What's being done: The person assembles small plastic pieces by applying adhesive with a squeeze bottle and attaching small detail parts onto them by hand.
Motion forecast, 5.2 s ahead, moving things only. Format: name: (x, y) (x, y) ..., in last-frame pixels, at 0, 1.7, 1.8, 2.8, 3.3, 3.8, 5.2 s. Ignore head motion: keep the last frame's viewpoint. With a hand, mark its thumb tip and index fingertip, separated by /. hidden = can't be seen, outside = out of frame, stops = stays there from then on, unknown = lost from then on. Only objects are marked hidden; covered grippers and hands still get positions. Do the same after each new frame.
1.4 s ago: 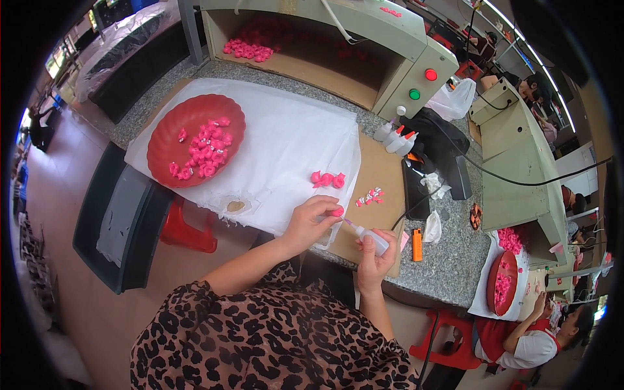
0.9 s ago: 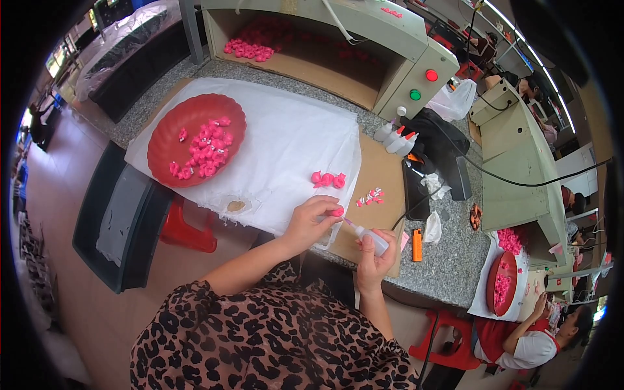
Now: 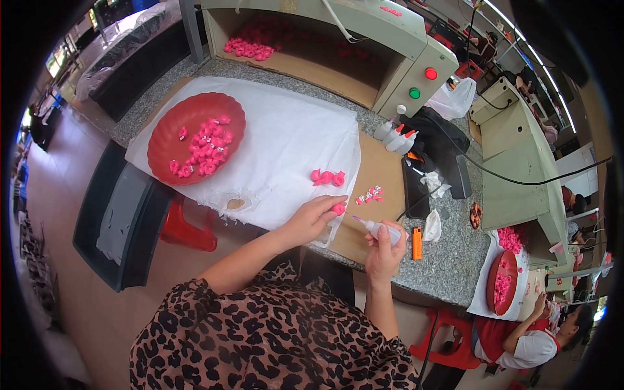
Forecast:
small glue squeeze bottle: (383, 231) hidden hidden (376, 235) (393, 227) (391, 206) (363, 232)
tiny pink and silver detail part: hidden hidden hidden hidden hidden (378, 198) (346, 218)
left hand: (337, 214)/(345, 204) (337, 214)/(342, 206) (337, 214)/(342, 206) (339, 220)/(335, 208) (340, 222)/(332, 211) (346, 219)/(341, 211) (343, 220)/(347, 214)

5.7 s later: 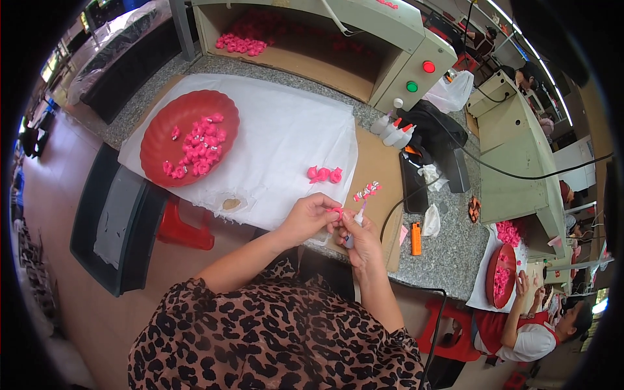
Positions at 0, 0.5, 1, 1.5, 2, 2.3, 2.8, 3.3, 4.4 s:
small glue squeeze bottle: (355, 228) (362, 230) (358, 231) (358, 236) (352, 228) (352, 231) (355, 230) (355, 234) (347, 244)
pink plastic toy piece: (337, 213) (348, 213) (349, 212) (351, 214) (343, 210) (342, 212) (341, 212) (340, 210) (327, 217)
left hand: (339, 216)/(342, 211) (346, 220)/(356, 214) (350, 214)/(357, 220) (360, 218)/(363, 222) (342, 209)/(353, 214) (345, 214)/(353, 219) (347, 214)/(351, 220) (337, 205)/(345, 222) (320, 211)/(332, 221)
right hand: (347, 214)/(343, 216) (358, 218)/(354, 215) (357, 214)/(350, 216) (362, 213)/(355, 217) (356, 208)/(345, 214) (354, 213)/(343, 220) (355, 212)/(346, 221) (353, 216)/(348, 226) (345, 224)/(338, 228)

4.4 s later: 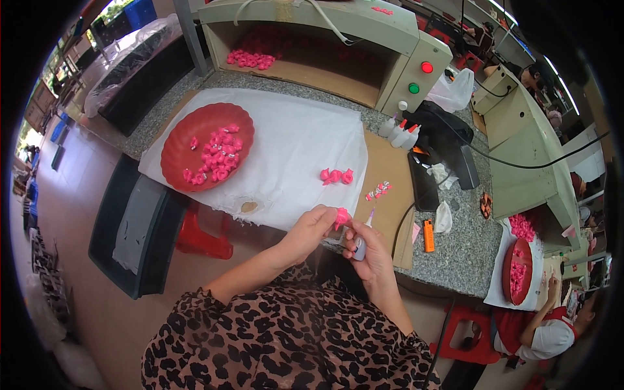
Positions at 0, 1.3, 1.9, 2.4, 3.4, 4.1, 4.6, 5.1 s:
small glue squeeze bottle: (362, 242) (372, 233) (364, 227) (374, 222) (382, 227) (381, 228) (383, 226) (385, 224)
pink plastic toy piece: (335, 175) (335, 175) (333, 209) (356, 213) (342, 205) stops
left hand: (334, 211)/(347, 221) (255, 155)/(251, 139) (334, 219)/(339, 203) (358, 223)/(362, 214) (344, 213)/(345, 203) stops
right hand: (359, 223)/(352, 227) (379, 222)/(371, 219) (370, 226)/(368, 218) (387, 218)/(376, 213) (379, 227)/(385, 223) (376, 227)/(383, 224) (380, 224)/(386, 222) (383, 222)/(387, 220)

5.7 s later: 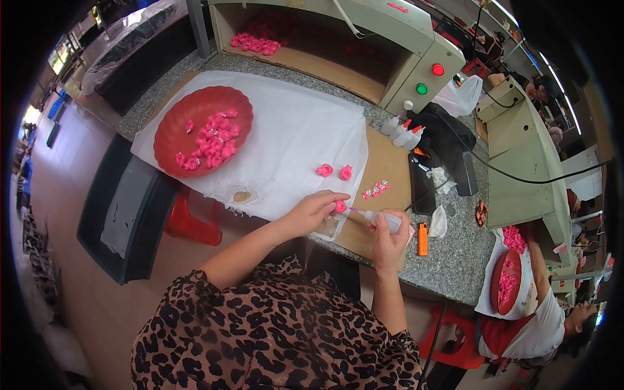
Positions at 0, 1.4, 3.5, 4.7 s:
small glue squeeze bottle: (385, 220) (385, 221) (389, 219) (368, 217)
left hand: (335, 206)/(349, 201) (334, 207)/(349, 202) (337, 209)/(332, 202) (338, 197)/(345, 193)
right hand: (382, 217)/(387, 215) (381, 216)/(386, 215) (389, 219)/(395, 207) (367, 204)/(364, 205)

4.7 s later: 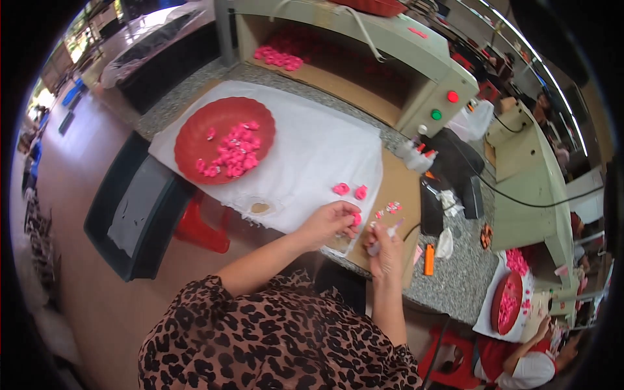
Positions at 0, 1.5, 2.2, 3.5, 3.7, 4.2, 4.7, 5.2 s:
pink plastic toy piece: (355, 219) (359, 219) (369, 226) (362, 229) (363, 228) (363, 224) (361, 221) hidden
tiny pink and silver detail part: (372, 224) (361, 218) (371, 225) (365, 228) (365, 227) hidden hidden hidden
left hand: (355, 219)/(361, 215) (362, 227)/(371, 221) (374, 231)/(381, 234) (368, 235)/(370, 238) (370, 234)/(371, 237) (358, 217)/(368, 231) (357, 212)/(368, 232) (254, 149)/(247, 138)
right hand: (382, 227)/(378, 228) (370, 228)/(366, 223) (376, 230)/(373, 234) (374, 232)/(364, 237) (375, 231)/(365, 236) (377, 231)/(368, 232) (375, 231)/(368, 234) (382, 234)/(374, 231)

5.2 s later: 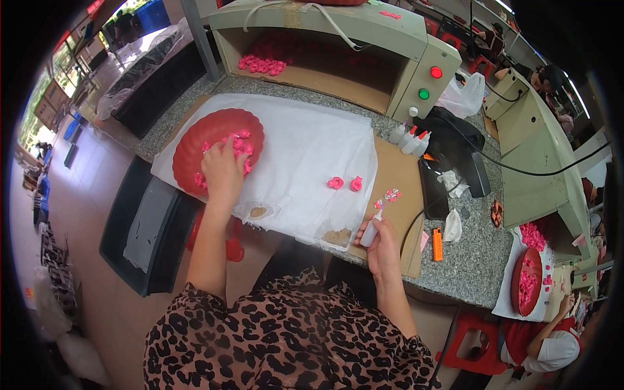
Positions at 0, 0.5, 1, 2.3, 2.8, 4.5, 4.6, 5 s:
small glue squeeze bottle: (371, 231) (375, 231) (394, 222) (387, 236) (392, 234) (401, 225) (401, 225) hidden
pink plastic toy piece: (335, 182) (350, 196) (355, 205) (354, 209) (355, 208) (358, 215) stops
left hand: (240, 157)/(233, 148) (352, 203)/(355, 196) (358, 213)/(360, 204) (357, 217)/(358, 207) (356, 216)/(359, 208) (355, 219)/(366, 207) unknown
right hand: (380, 220)/(371, 219) (386, 222)/(377, 220) (404, 221)/(397, 214) (382, 235)/(390, 231) (387, 233)/(393, 229) (398, 222)/(401, 219) (398, 222)/(401, 220) unknown

